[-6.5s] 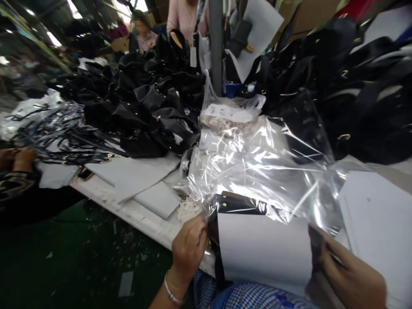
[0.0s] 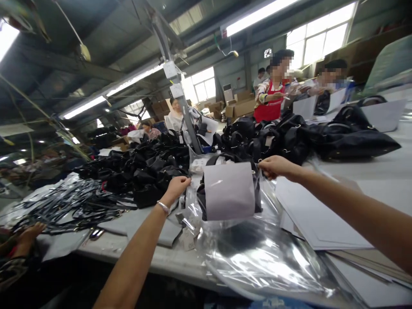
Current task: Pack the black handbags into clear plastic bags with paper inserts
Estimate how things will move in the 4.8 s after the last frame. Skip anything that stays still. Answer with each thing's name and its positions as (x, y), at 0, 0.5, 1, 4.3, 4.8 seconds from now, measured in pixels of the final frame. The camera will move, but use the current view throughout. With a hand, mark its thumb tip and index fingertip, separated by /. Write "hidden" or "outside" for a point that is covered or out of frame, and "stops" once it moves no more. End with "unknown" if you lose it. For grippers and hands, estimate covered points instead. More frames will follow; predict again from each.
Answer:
black handbag: (229, 189) (234, 200) (233, 215) (231, 220) (239, 217)
white paper insert: (229, 191) (237, 210) (240, 237) (232, 243) (245, 245)
clear plastic bag: (227, 197) (232, 206) (232, 218) (234, 213) (244, 213)
left hand: (192, 179)/(187, 188) (192, 184)/(188, 193) (199, 214)/(193, 206) (233, 189)/(234, 195) (244, 180)/(246, 187)
right hand: (256, 165)/(266, 168) (258, 171)/(272, 180) (236, 180)/(247, 179) unknown

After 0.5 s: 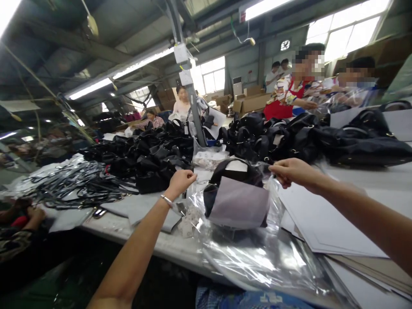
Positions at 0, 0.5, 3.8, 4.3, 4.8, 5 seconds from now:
black handbag: (237, 194) (233, 208) (232, 213) (240, 210) (223, 212) (212, 219)
white paper insert: (239, 203) (239, 229) (230, 234) (243, 238) (217, 230) (203, 240)
clear plastic bag: (235, 199) (232, 211) (235, 206) (246, 208) (225, 208) (217, 215)
left hand: (196, 174)/(191, 182) (200, 204)/(194, 195) (238, 182)/(238, 189) (250, 175)/(251, 182) (208, 172)/(215, 175) (201, 177)/(210, 170)
right hand: (267, 168)/(280, 178) (242, 174)/(253, 175) unknown

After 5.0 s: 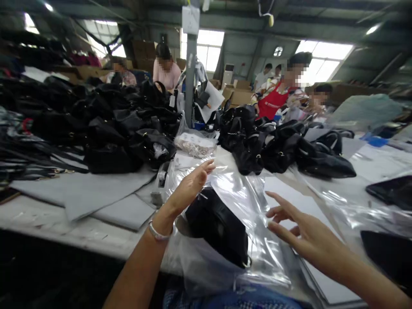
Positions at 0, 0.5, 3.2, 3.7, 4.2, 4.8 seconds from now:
black handbag: (217, 230) (234, 234) (232, 222) (254, 224) (260, 237) (268, 250)
white paper insert: (205, 262) (222, 255) (214, 217) (238, 243) (261, 259) outside
clear plastic bag: (225, 225) (240, 233) (230, 206) (256, 224) (262, 237) (272, 252)
left hand: (208, 170)/(215, 160) (235, 174)/(231, 163) (274, 280)/(284, 236) (274, 215)/(262, 205) (315, 225)/(303, 232) (274, 299)/(270, 268)
right hand: (272, 219)/(268, 191) (247, 209)/(236, 177) unknown

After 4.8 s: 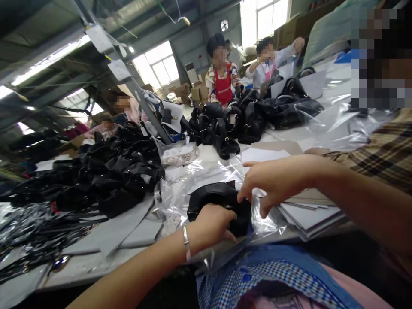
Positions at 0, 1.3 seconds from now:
white paper insert: (222, 251) (223, 215)
clear plastic bag: (222, 213) (222, 202)
left hand: (238, 244)/(236, 224) (214, 200)/(217, 206)
right hand: (260, 215)/(240, 206) (236, 171)/(233, 177)

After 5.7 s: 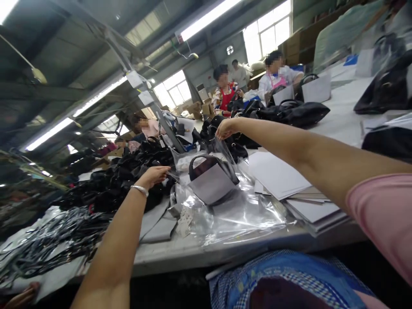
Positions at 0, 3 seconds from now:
clear plastic bag: (206, 173) (226, 154)

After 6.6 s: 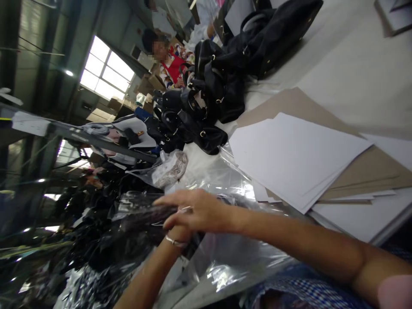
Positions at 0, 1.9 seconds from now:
black handbag: (209, 232) (197, 287)
white paper insert: (216, 251) outside
clear plastic bag: (190, 227) (197, 287)
left hand: (199, 199)/(202, 189) (227, 262)/(230, 258)
right hand: (166, 220)/(157, 207) (214, 264)/(178, 290)

